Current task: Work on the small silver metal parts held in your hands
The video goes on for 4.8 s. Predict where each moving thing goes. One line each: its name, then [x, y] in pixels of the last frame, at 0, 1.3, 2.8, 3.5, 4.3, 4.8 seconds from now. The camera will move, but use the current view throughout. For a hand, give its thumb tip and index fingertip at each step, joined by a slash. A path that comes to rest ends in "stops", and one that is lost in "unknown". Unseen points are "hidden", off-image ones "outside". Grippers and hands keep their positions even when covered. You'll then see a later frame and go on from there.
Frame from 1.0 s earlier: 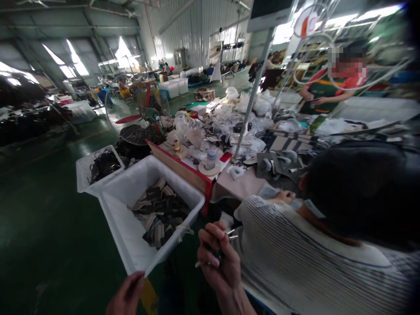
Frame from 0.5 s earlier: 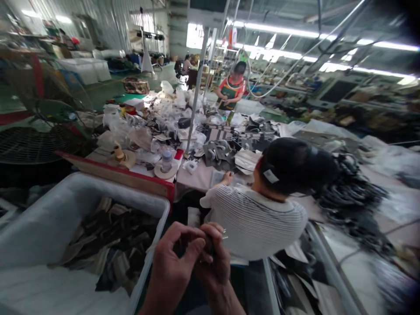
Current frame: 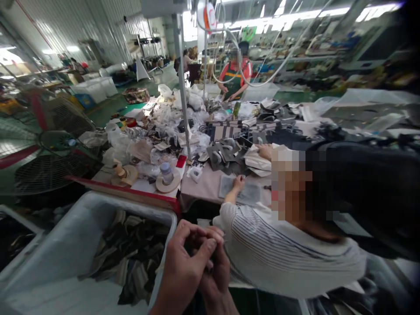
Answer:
bunch of small silver keys: hidden [241, 216] [245, 239] [289, 312] [315, 286] [325, 300]
left hand: [213, 238]/[206, 239] [233, 212]/[236, 217] [240, 237]/[234, 250] [214, 250]/[229, 256] outside outside
right hand: [218, 241]/[216, 235] [238, 215]/[234, 214] [242, 241]/[237, 237] [241, 281]/[239, 280] outside outside

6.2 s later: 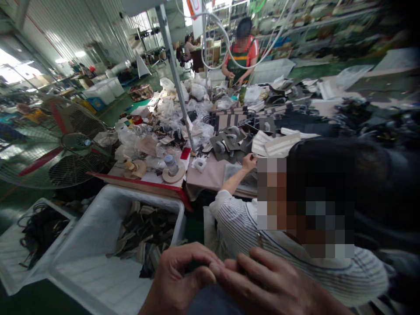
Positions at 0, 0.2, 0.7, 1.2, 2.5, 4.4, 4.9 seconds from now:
bunch of small silver keys: [259, 241] [256, 240] [261, 242] [260, 247] [273, 268] hidden hidden
left hand: [216, 277]/[220, 277] [214, 278]/[217, 277] [215, 290]/[221, 278] [215, 295]/[220, 275] outside/[231, 308] unknown
right hand: [237, 277]/[219, 269] [235, 275]/[216, 270] [241, 277]/[217, 276] [239, 291]/[218, 277] outside/[229, 306] unknown

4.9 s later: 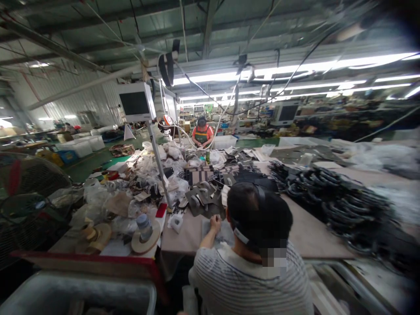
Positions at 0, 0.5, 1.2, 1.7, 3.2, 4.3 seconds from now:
right hand: [226, 244]/[222, 220] outside/[182, 304] outside/[171, 310] outside/[167, 311] outside outside

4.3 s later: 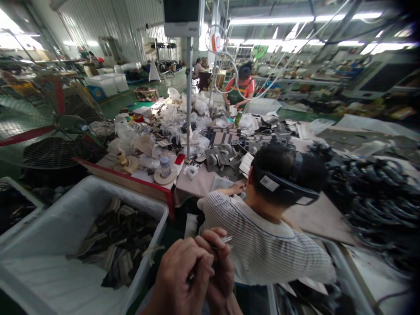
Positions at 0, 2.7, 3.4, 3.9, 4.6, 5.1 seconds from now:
bunch of small silver keys: [225, 241] [214, 241] hidden hidden hidden hidden
left hand: [202, 258]/[209, 272] [197, 246]/[201, 253] [215, 244]/[210, 244] [219, 240]/[213, 240] [214, 234]/[209, 236] [209, 234]/[202, 237]
right hand: [226, 247]/[222, 236] [208, 243]/[203, 235] [224, 248]/[223, 238] [224, 243]/[222, 236] [218, 239]/[216, 233] [212, 239]/[209, 233]

